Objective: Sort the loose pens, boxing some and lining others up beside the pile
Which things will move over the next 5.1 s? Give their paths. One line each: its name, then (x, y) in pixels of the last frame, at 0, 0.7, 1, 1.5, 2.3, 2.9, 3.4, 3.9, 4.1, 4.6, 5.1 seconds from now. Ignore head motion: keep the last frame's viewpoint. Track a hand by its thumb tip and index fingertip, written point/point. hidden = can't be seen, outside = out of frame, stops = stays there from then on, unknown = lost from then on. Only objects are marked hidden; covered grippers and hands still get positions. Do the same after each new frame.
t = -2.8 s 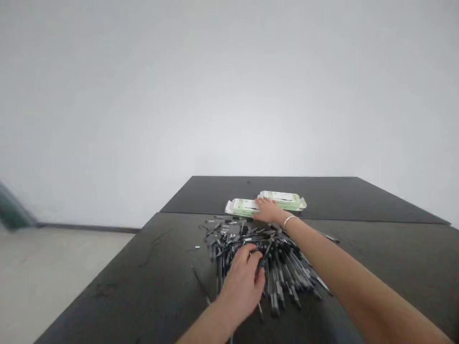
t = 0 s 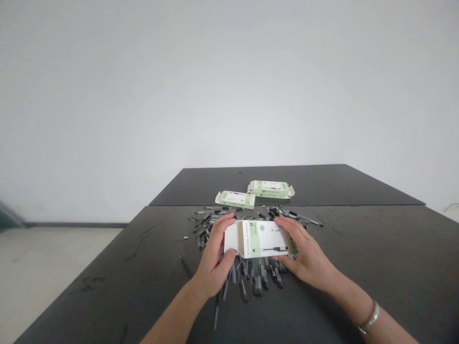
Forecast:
left hand: (232, 248)/(237, 223) (231, 241)/(239, 228) (233, 239)/(239, 228) (222, 233)/(219, 213) (231, 231)/(236, 220) (233, 233)/(233, 220) (233, 235)/(230, 219) (233, 234)/(233, 220) (234, 236)/(233, 220) (236, 241)/(232, 218) (249, 256)/(234, 219)
right hand: (277, 253)/(276, 222) (278, 252)/(276, 222) (277, 252)/(275, 223) (277, 251)/(276, 223) (278, 252)/(274, 225) (278, 254)/(272, 226) stops

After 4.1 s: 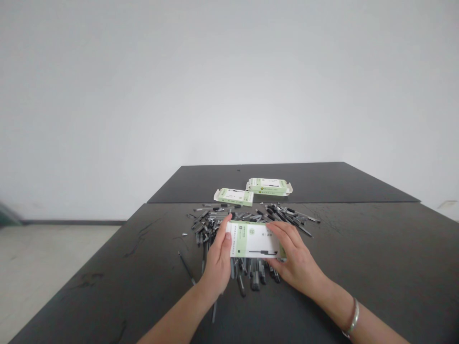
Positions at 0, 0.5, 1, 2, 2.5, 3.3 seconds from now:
left hand: (230, 234)/(229, 219) (232, 239)/(229, 216) (245, 253)/(231, 217) (241, 252)/(227, 219) (240, 253)/(230, 221) (241, 249)/(229, 219)
right hand: (271, 253)/(266, 226) (270, 252)/(266, 227) (274, 253)/(266, 227) (290, 231)/(285, 211) (282, 234)/(276, 214) (275, 233)/(271, 224)

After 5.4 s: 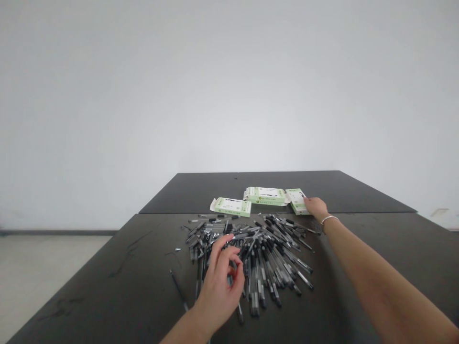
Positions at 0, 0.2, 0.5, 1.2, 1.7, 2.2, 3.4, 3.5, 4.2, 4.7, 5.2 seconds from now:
green and white pen box: (266, 193) (266, 193) (266, 193) (263, 192) (267, 197) (258, 192) (251, 278) (251, 278) (263, 296) (267, 302) (267, 304)
left hand: (235, 266)/(242, 253) (236, 266)/(243, 257) (236, 267)/(243, 260) (235, 268)/(243, 262) (234, 265)/(239, 253) (229, 253)/(224, 233) (225, 270)/(228, 237) (226, 265)/(230, 239) (209, 254)/(220, 231) (223, 256)/(234, 243) (222, 257)/(235, 246)
right hand: (301, 201)/(304, 199) (301, 202)/(304, 199) (293, 192)/(298, 188) (269, 201)/(271, 188) (272, 205)/(276, 188) (268, 206)/(271, 184) (267, 298)/(265, 249) (268, 297)/(265, 249) (280, 301)/(259, 263) (282, 301)/(255, 282) (284, 302)/(255, 286)

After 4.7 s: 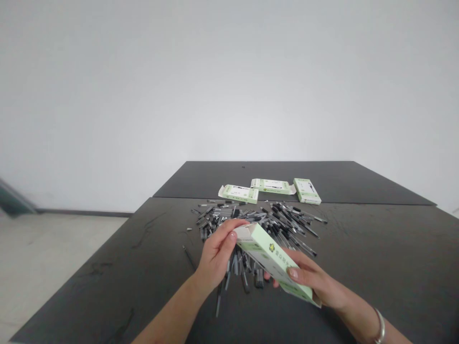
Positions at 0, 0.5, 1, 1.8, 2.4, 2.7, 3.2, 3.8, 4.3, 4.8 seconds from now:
green and white pen box: (277, 262) (277, 263) (277, 263) (283, 266) (283, 270) stops
left hand: (234, 233)/(243, 223) (233, 233)/(244, 225) (233, 233)/(245, 226) (236, 242)/(248, 224) (237, 244)/(249, 226) (240, 247)/(252, 226) (238, 242)/(249, 221) (239, 242)/(250, 224) (237, 247)/(245, 223) (240, 250)/(247, 224)
right hand: (288, 272)/(263, 257) (289, 273)/(262, 260) (289, 273)/(262, 262) (296, 262)/(272, 271) (293, 256)/(273, 278) (294, 257)/(273, 280) (296, 253)/(275, 281) (297, 253)/(275, 281) (298, 254)/(273, 279) (297, 256)/(274, 277)

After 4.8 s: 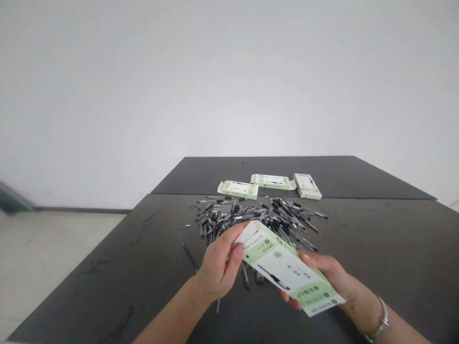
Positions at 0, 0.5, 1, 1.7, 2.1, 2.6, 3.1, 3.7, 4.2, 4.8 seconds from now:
green and white pen box: (288, 268) (288, 266) (288, 266) (290, 268) (288, 263) (272, 243) (271, 247) (269, 241) stops
left hand: (240, 248)/(248, 222) (242, 237)/(251, 223) (240, 237)/(251, 221) (246, 252)/(256, 227) (251, 257)/(249, 219) (252, 260)/(239, 209) (261, 263)/(254, 224) (253, 254)/(252, 222) stops
right hand: (299, 254)/(275, 275) (294, 255)/(274, 271) (293, 257)/(274, 274) (296, 257)/(273, 275) (295, 254)/(274, 269) (285, 265)/(278, 224) (280, 269)/(281, 223) (297, 269)/(304, 217) (304, 250)/(299, 225) (314, 242)/(307, 212)

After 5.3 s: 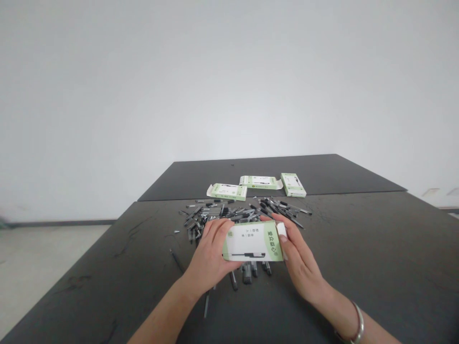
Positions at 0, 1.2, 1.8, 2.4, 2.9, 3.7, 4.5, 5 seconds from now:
green and white pen box: (251, 241) (248, 235) (251, 236) (296, 172) (295, 175) (294, 178) stops
left hand: (237, 253)/(237, 226) (236, 250)/(231, 223) (239, 251)/(232, 217) (222, 232)/(221, 219) (220, 234)/(224, 226) stops
right hand: (282, 237)/(272, 217) (275, 241)/(274, 213) (270, 232)/(267, 227) (299, 180)/(300, 181) unknown

